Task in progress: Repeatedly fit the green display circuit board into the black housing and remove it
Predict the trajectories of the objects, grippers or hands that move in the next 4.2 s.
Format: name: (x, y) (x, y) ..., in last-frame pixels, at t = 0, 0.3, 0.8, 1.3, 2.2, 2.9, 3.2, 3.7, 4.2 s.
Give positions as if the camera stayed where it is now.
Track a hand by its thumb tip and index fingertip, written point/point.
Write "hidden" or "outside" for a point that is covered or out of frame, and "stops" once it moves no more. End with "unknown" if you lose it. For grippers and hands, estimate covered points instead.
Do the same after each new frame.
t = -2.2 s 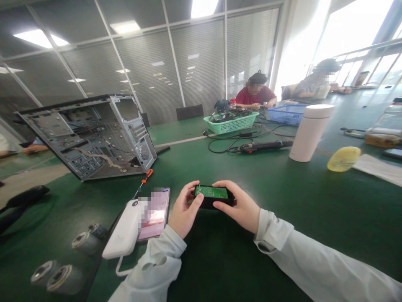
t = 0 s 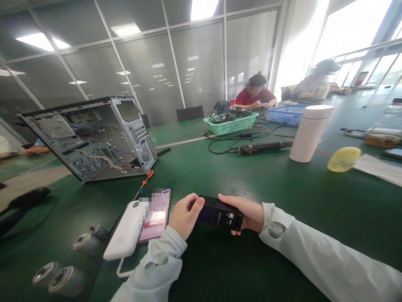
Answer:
green display circuit board: (213, 197) (212, 198) (216, 195) (216, 196) (214, 201) (197, 184) (194, 187) (190, 192) (189, 191)
black plastic housing: (219, 214) (217, 207) (219, 199) (219, 201) (219, 202) (219, 202) (221, 199) (224, 199) (221, 196)
left hand: (203, 196)/(199, 210) (206, 198)/(206, 197) (208, 201)/(202, 193) (205, 200)/(203, 193) (211, 210)/(209, 197) (191, 186)/(195, 187) (189, 189)/(205, 193) (186, 194)/(200, 196) (185, 194)/(199, 196)
right hand: (213, 195)/(213, 209) (215, 198)/(220, 199) (219, 200)/(218, 190) (218, 202)/(217, 192) (218, 210)/(216, 183) (219, 206)/(218, 178) (220, 202)/(220, 177) (221, 192)/(224, 184) (223, 194)/(209, 208)

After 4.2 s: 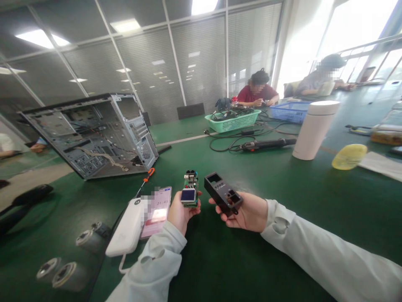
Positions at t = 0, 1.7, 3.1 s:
green display circuit board: (190, 189) (200, 185) (219, 201)
black plastic housing: (223, 194) hidden (359, 188)
left hand: (186, 192)/(200, 193) (192, 190)/(203, 190) (216, 209)/(215, 188)

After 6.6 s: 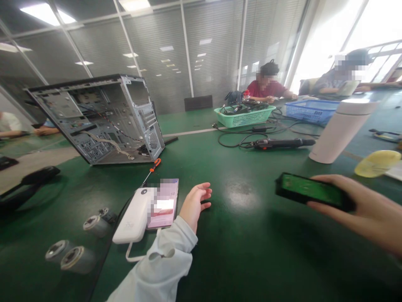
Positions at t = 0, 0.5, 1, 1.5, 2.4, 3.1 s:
green display circuit board: (312, 190) (228, 194) (228, 191) (231, 191) (238, 193) (231, 202)
black plastic housing: (313, 195) (231, 198) (240, 194) (244, 195) (253, 193) (261, 208)
left hand: (205, 191)/(210, 185) (208, 186)/(213, 183) (208, 183)/(215, 188) (213, 182)/(215, 182) (228, 198)/(224, 189) (222, 192)/(220, 195)
right hand: (309, 198)/(311, 182) (237, 205)/(233, 188) (241, 189)/(235, 206) (239, 197)/(231, 188) (241, 204)/(241, 184) (244, 198)/(238, 185)

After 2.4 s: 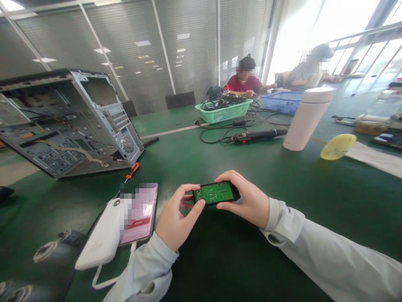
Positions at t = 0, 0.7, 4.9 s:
green display circuit board: (214, 194) (207, 204) (208, 198)
black plastic housing: (216, 197) (226, 212) outside
right hand: (217, 204)/(216, 184) (219, 199)/(215, 185) (230, 237)/(221, 211)

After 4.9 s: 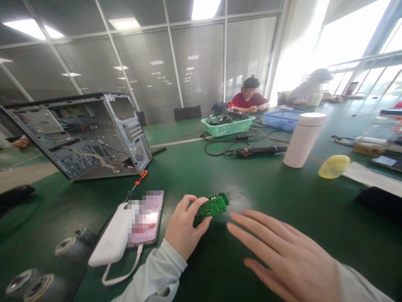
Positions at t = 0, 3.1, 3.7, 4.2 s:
green display circuit board: (212, 207) (279, 190) (219, 207) (222, 209)
black plastic housing: (381, 205) (274, 192) (222, 203) (224, 205)
left hand: (206, 216)/(207, 202) (195, 201)/(199, 196) (207, 215)/(207, 201) (209, 210)/(209, 205)
right hand: (230, 243)/(222, 219) (269, 204)/(261, 182) (224, 214)/(219, 199) (224, 218)/(222, 200)

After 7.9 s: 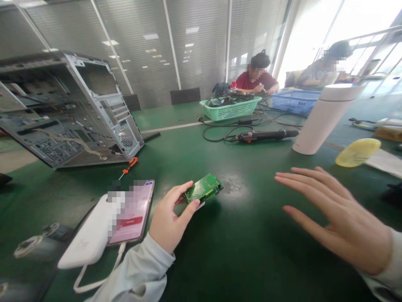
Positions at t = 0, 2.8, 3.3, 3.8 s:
green display circuit board: (203, 190) hidden hidden (310, 184)
black plastic housing: (393, 194) hidden hidden (312, 192)

